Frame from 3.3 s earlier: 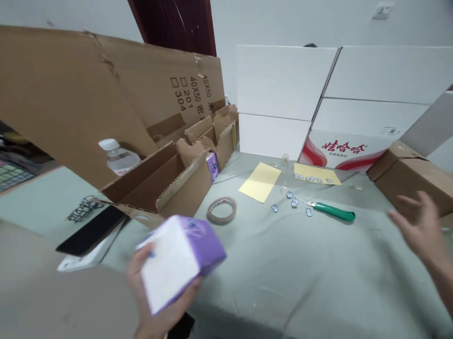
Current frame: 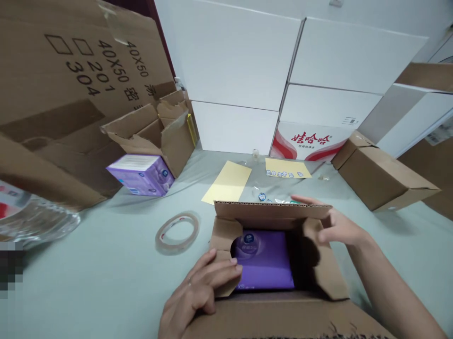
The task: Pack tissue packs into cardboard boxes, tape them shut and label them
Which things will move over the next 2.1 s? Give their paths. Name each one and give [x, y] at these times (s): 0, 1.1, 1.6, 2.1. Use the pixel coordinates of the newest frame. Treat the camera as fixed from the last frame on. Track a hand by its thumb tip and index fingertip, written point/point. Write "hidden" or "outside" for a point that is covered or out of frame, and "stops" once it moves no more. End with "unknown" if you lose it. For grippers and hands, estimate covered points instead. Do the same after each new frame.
long brown cardboard box: [276, 268] [278, 260] stops
roll of clear tape: [178, 232] [178, 232] [179, 231] [176, 219]
left hand: outside/[210, 320] [189, 269]/[202, 236] [153, 265]/[177, 237] [176, 236]/[176, 228]
right hand: [317, 239]/[289, 199] [330, 278]/[301, 238] unknown

